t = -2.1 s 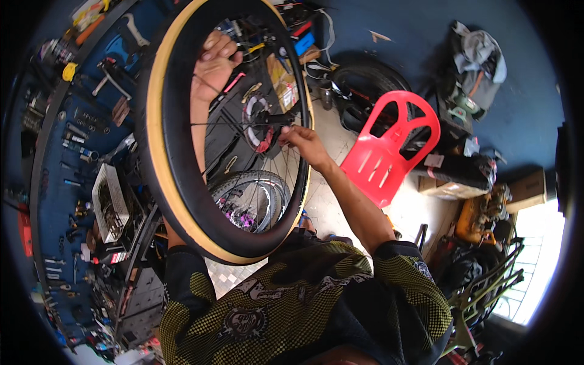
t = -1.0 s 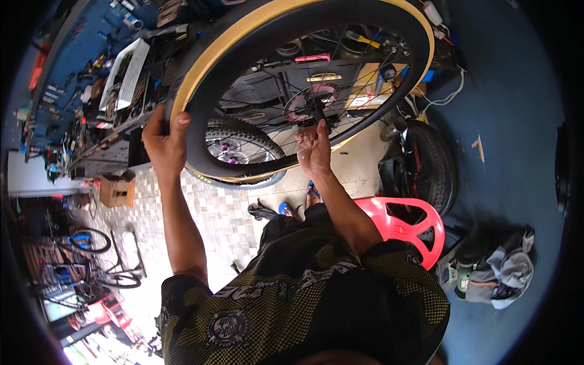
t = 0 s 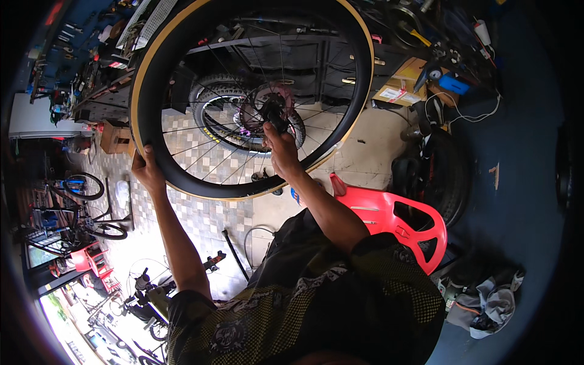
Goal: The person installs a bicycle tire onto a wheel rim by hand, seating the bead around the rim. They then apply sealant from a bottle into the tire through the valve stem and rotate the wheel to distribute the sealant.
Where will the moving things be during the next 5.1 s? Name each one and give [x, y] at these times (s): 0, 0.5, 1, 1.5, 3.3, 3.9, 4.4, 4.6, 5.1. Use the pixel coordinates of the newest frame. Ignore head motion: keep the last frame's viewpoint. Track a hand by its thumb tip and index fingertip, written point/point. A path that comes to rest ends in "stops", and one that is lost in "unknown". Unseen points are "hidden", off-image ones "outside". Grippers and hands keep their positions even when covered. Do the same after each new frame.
black bicycle wheel with tan-wall tire: [260, 102] [244, 105] [229, 111] [204, 122] [225, 161] [243, 160] [245, 160] [259, 163] [278, 168]
left hand: [146, 145]/[150, 143] [154, 164]/[137, 165] [192, 126]/[165, 117] [162, 113]/[174, 102] [159, 163]/[164, 156] [176, 161]/[185, 156] [180, 160]/[188, 157] [203, 159]/[210, 158] [237, 144]/[239, 149]
right hand: [266, 125]/[266, 135] [246, 129]/[247, 137] [226, 143]/[230, 151] [211, 156]/[223, 166] [332, 165]/[327, 151] [341, 158]/[337, 145] [346, 150]/[342, 142] [347, 143]/[344, 136] [335, 156]/[331, 147]

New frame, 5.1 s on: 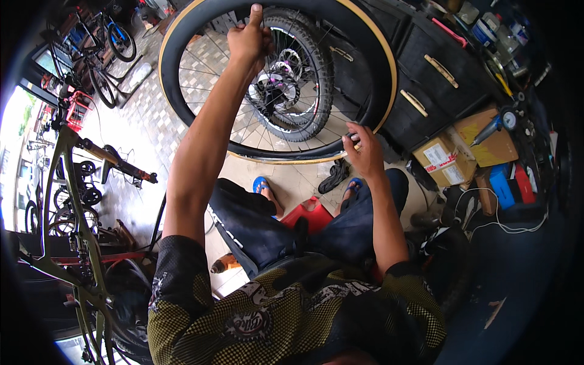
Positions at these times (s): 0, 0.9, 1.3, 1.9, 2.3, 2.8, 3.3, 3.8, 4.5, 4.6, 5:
black bicycle wheel with tan-wall tire: [274, 80] [286, 81] [288, 71] [303, 54] [307, 55] [305, 56] [299, 60] [295, 61] [298, 54] [300, 54] [304, 53]
left hand: [258, 5]/[255, 24] outside/[301, 17] outside [271, 127]/[271, 131] [271, 136]/[276, 134] [273, 141]/[280, 139] [277, 140]/[280, 139] [276, 143]/[277, 139] [273, 138]/[279, 137] [265, 135]/[274, 133] [239, 119]/[243, 116]
right hand: [346, 138]/[349, 124] [304, 95]/[306, 77] [302, 72]/[313, 67] [313, 42]/[326, 42] [320, 45]/[324, 44] [318, 48]/[326, 48] [311, 53]/[313, 51] [306, 54]/[308, 55] [312, 46]/[314, 46] [315, 45]/[316, 43] [314, 38]/[317, 38]

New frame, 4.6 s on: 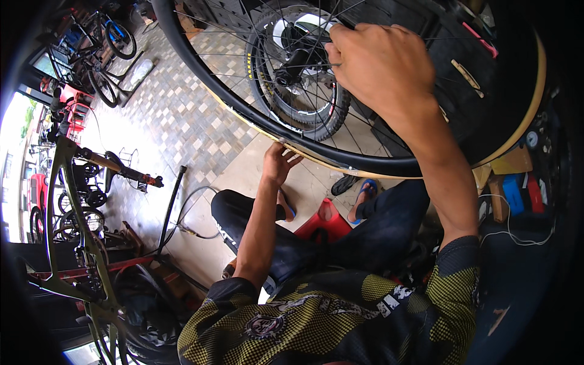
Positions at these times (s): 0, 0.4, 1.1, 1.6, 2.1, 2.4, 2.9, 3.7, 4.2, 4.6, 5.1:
black bicycle wheel with tan-wall tire: [321, 55] [326, 54] [333, 46] [329, 34] [333, 77] [337, 104] [342, 119] [343, 123] [334, 107] [324, 92] [323, 84]
left hand: [279, 141]/[289, 138] [250, 123]/[253, 119] [253, 119]/[254, 118] [218, 86]/[202, 76] [229, 118]/[217, 106] [243, 148]/[235, 135] [256, 163]/[251, 147] [261, 162]/[254, 151] [256, 156]/[246, 144] [251, 151]/[244, 141] [283, 152]/[280, 154]
right hand: [350, 52]/[351, 50] [350, 45]/[354, 44] [343, 39]/[359, 39] [358, 47]/[374, 48] [369, 92]/[379, 93] [370, 116]/[379, 118] [370, 130]/[377, 130] [374, 126]/[380, 125] [361, 117]/[363, 114] [352, 103]/[353, 98] [336, 85]/[338, 81]

